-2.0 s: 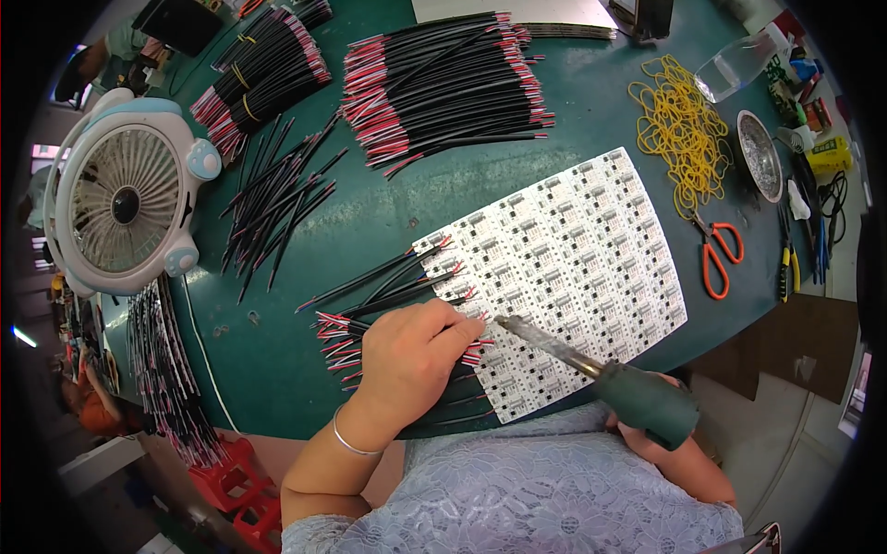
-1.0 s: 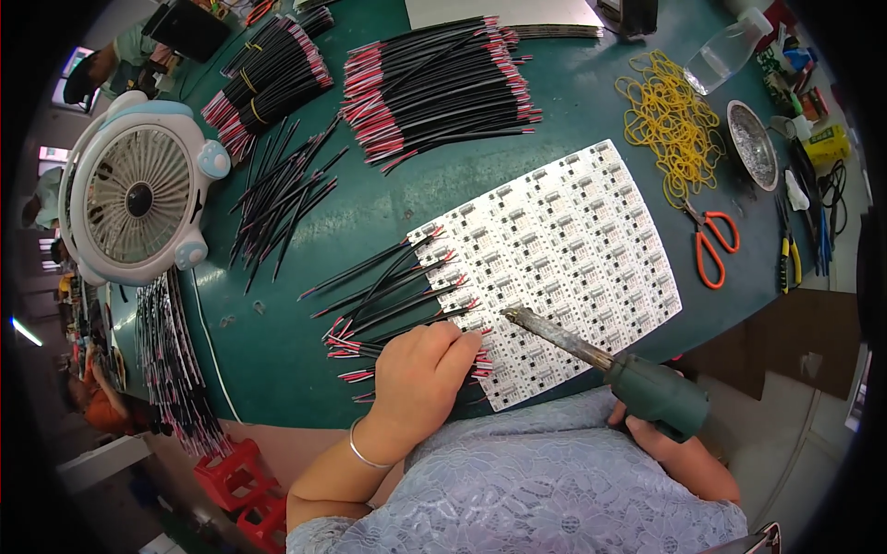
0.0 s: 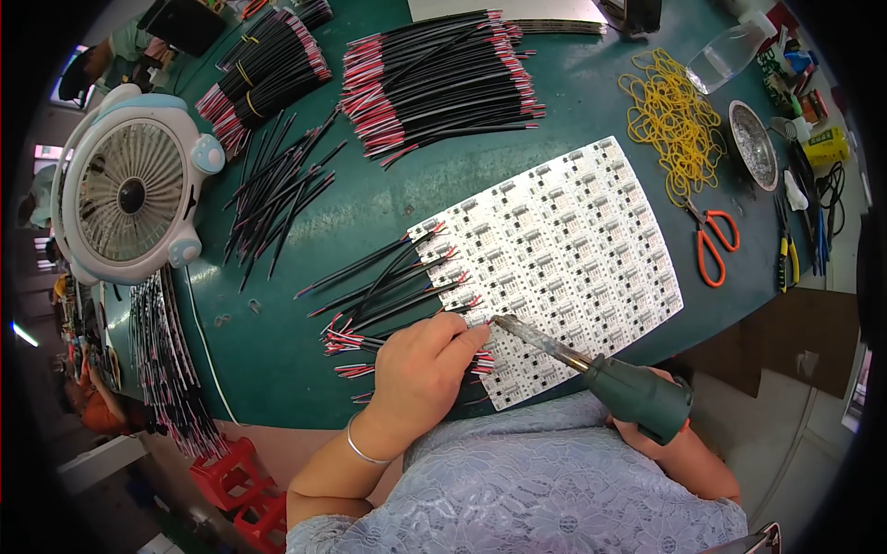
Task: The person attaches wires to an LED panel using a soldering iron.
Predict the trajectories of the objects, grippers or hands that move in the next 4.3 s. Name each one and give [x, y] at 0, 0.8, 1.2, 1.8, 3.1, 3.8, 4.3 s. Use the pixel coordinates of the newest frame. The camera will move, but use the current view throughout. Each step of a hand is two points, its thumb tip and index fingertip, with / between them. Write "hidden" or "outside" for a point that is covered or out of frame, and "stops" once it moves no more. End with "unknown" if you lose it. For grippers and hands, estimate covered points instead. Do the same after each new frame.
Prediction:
green soldering gun: [621, 388] [622, 391] [633, 395] [624, 393] [647, 399] [637, 401] [625, 400]
handful of black wires with red and white ends: [409, 359] [409, 357] [409, 354] [407, 353] [422, 386] stops
left hand: [472, 349]/[479, 333] [461, 351]/[478, 335] [459, 348]/[478, 334] [462, 348]/[479, 336] [463, 381]/[489, 358] [471, 377]/[488, 357] [479, 372]/[487, 353]
right hand: [614, 409]/[609, 382] [617, 410]/[610, 390] [623, 416]/[616, 399] [620, 411]/[613, 396] [630, 426]/[623, 402] [618, 432]/[618, 408] [613, 434]/[611, 410]

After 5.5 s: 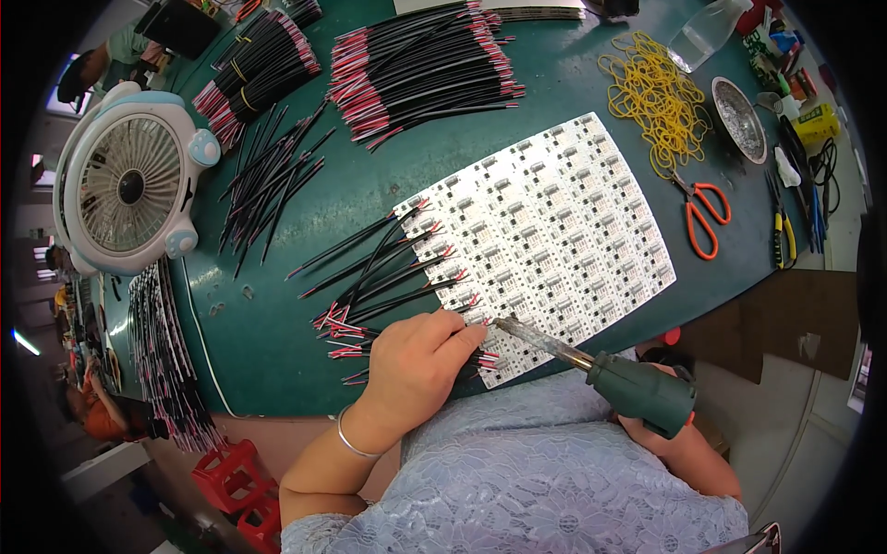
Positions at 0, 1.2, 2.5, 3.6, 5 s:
green soldering gun: [624, 384] [664, 318] [630, 365] [645, 383] [629, 385]
handful of black wires with red and white ends: [409, 353] [408, 349] [402, 336] [416, 366] [416, 371]
left hand: [457, 346]/[476, 334] [462, 343]/[476, 333] [460, 340]/[471, 319] [471, 360]/[483, 341] [476, 359]/[484, 340]
right hand: [617, 412]/[610, 390] [660, 374]/[638, 307] [609, 402]/[606, 370] [627, 419]/[621, 400] [625, 410]/[617, 394]

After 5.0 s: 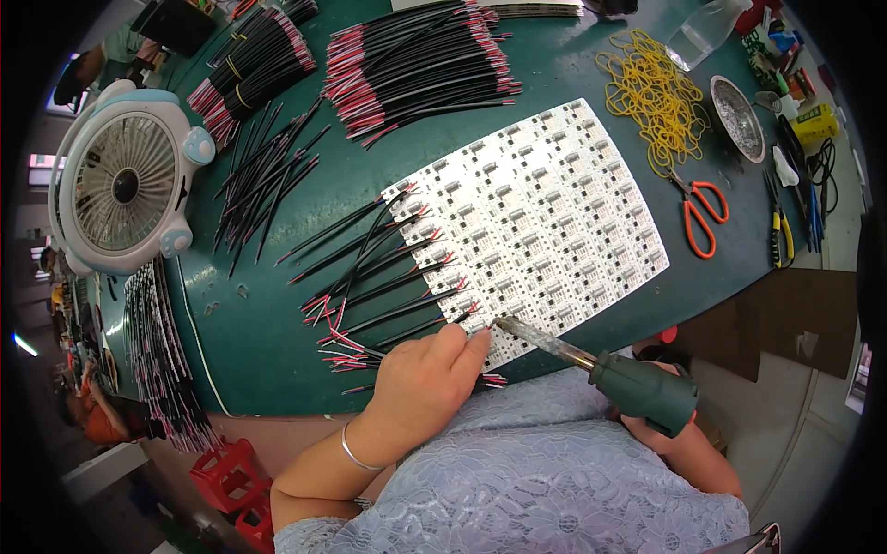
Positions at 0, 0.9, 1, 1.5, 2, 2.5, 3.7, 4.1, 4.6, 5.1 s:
green soldering gun: [626, 384] [640, 384] [632, 384] [639, 388] [636, 387] [644, 397] [665, 371] [793, 220] [681, 391] [644, 400]
handful of black wires with red and white ends: [412, 370] [412, 365] [412, 365] [413, 365] [408, 359] hidden [413, 360] [398, 368] [423, 384] [422, 387]
right hand: [622, 408]/[614, 393] [626, 414]/[617, 394] [622, 414]/[616, 396] [623, 416]/[619, 396] [625, 413]/[622, 394] [613, 424]/[613, 401] [633, 410]/[635, 374] [776, 236]/[782, 216] [662, 430]/[658, 391] [625, 423]/[616, 407]

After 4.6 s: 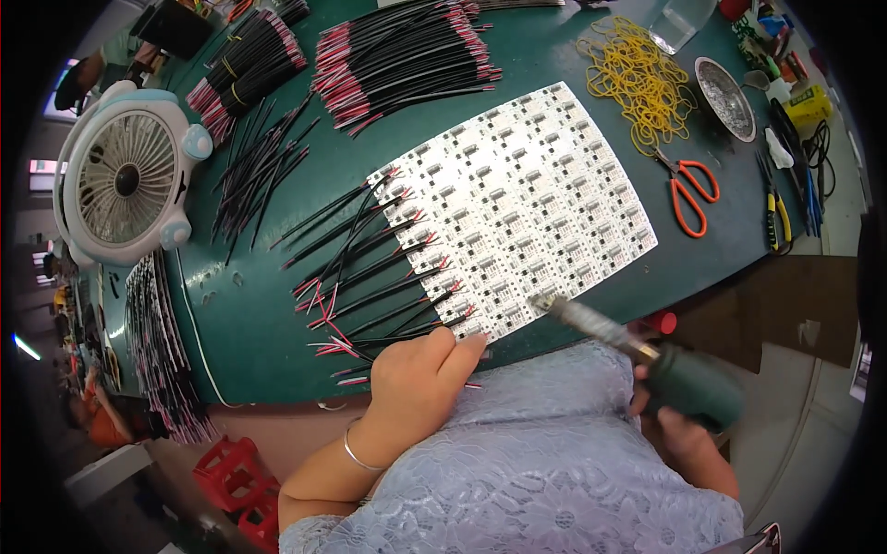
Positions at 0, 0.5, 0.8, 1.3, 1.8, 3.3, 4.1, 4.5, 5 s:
green soldering gun: [675, 375] [637, 385] [626, 383] [619, 385] [632, 384] [625, 389] [641, 150] [646, 172] [659, 187]
handful of black wires with red and white ends: [409, 368] [408, 371] [411, 375] [411, 374] [408, 368] [401, 363] [260, 342] [187, 278] [219, 118]
left hand: [464, 361]/[471, 343] [465, 363]/[474, 340] [466, 364]/[475, 340] [467, 362]/[476, 340] [457, 368]/[478, 341] [453, 362]/[473, 347] [250, 337]/[288, 321] [135, 253]/[158, 253] [232, 113]/[215, 96]
right hand: [657, 416]/[651, 376] [619, 410]/[608, 393] [614, 405]/[610, 389] [611, 409]/[606, 392] [620, 414]/[615, 393] [616, 420]/[613, 399] [645, 183]/[609, 158] [634, 212]/[625, 178] [641, 224]/[636, 189]

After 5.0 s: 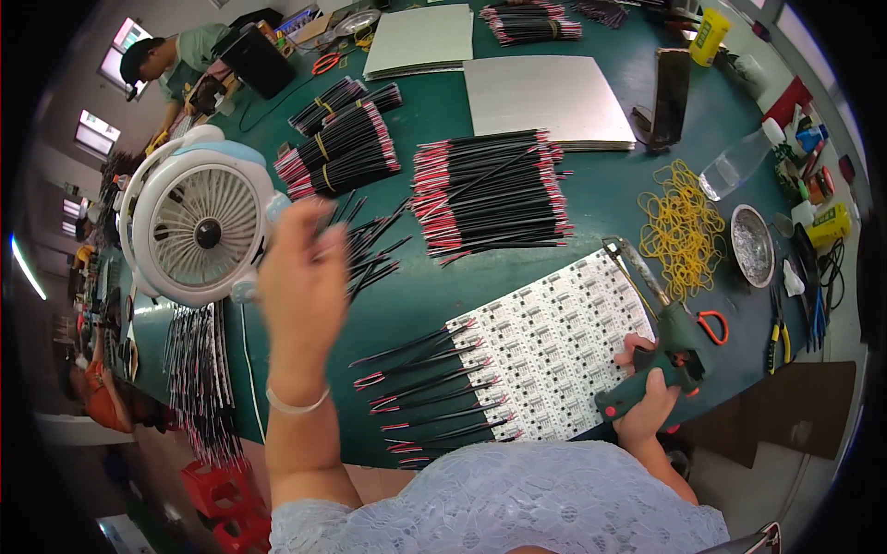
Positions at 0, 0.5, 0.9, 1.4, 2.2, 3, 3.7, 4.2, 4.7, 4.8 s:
green soldering gun: [675, 337] [675, 331] [676, 325] [676, 340] [687, 334] [591, 322] [727, 226] [744, 245] [756, 294] [756, 301]
handful of black wires with red and white ends: [326, 233] [433, 168] hidden hidden hidden hidden hidden hidden hidden hidden
banded bundle of black wires: [369, 104] [369, 104] [369, 104] [362, 110] [326, 99] [548, 358] [599, 391] [357, 272] [350, 269] [350, 269]
left hand: [340, 232]/[322, 208] [447, 198]/[447, 154] [343, 215]/[331, 186] [341, 112]/[333, 100] [304, 141]/[290, 105] [575, 396]/[531, 275] [587, 452]/[601, 342] [364, 297]/[358, 243] [327, 109]/[310, 72] [337, 131]/[315, 96]
right hand: [654, 369]/[657, 334] [655, 368]/[655, 333] [660, 362]/[658, 325] [666, 379]/[660, 334] [677, 371]/[663, 323] [560, 371]/[604, 303] [686, 252]/[699, 244] [709, 266]/[714, 261] [711, 295]/[719, 285] [712, 300]/[719, 289]

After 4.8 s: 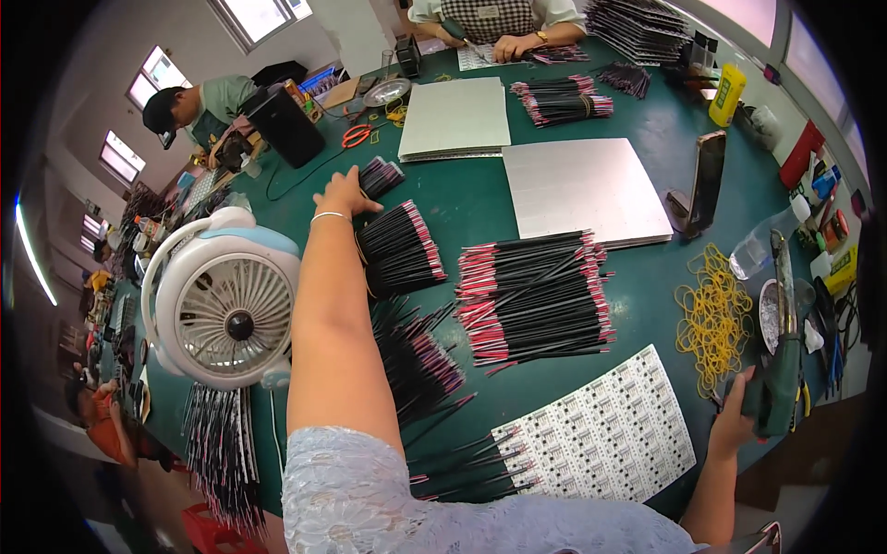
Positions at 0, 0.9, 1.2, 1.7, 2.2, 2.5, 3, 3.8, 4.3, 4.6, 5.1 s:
green soldering gun: [780, 374] [786, 360] [792, 354] [788, 361] [790, 374] [787, 373] [787, 377] [796, 396] [718, 367] [646, 387] [717, 373]
banded bundle of black wires: [371, 179] [523, 281] [537, 317] stops
banded bundle of black wires: [377, 186] [515, 289] [519, 335] [481, 369] stops
banded bundle of black wires: hidden [363, 263] [363, 263] [375, 232] [362, 225] [376, 214] [376, 143] [526, 247] [552, 270] stops
banded bundle of black wires: hidden [358, 253] [358, 253] [366, 226] [357, 219] [372, 206] [375, 130] [516, 231] [547, 397] [595, 454] [631, 483]
left hand: [376, 211]/[353, 170] [511, 272]/[520, 267] [486, 326]/[483, 308] [386, 221]/[367, 229] [376, 232]/[373, 205] [395, 231]/[415, 198] [399, 172]/[405, 145] [552, 224]/[558, 172] [485, 280]/[505, 245] [589, 333]/[594, 312] [656, 389]/[638, 343]
right hand: [740, 379]/[747, 367] [741, 367]/[746, 353] [748, 363]/[751, 351] [743, 369]/[744, 358] [742, 379]/[748, 362] [738, 379]/[744, 364] [737, 383]/[748, 366] [749, 389]/[755, 375] [635, 422]/[647, 409] [602, 421]/[611, 408] [659, 401]/[668, 393]

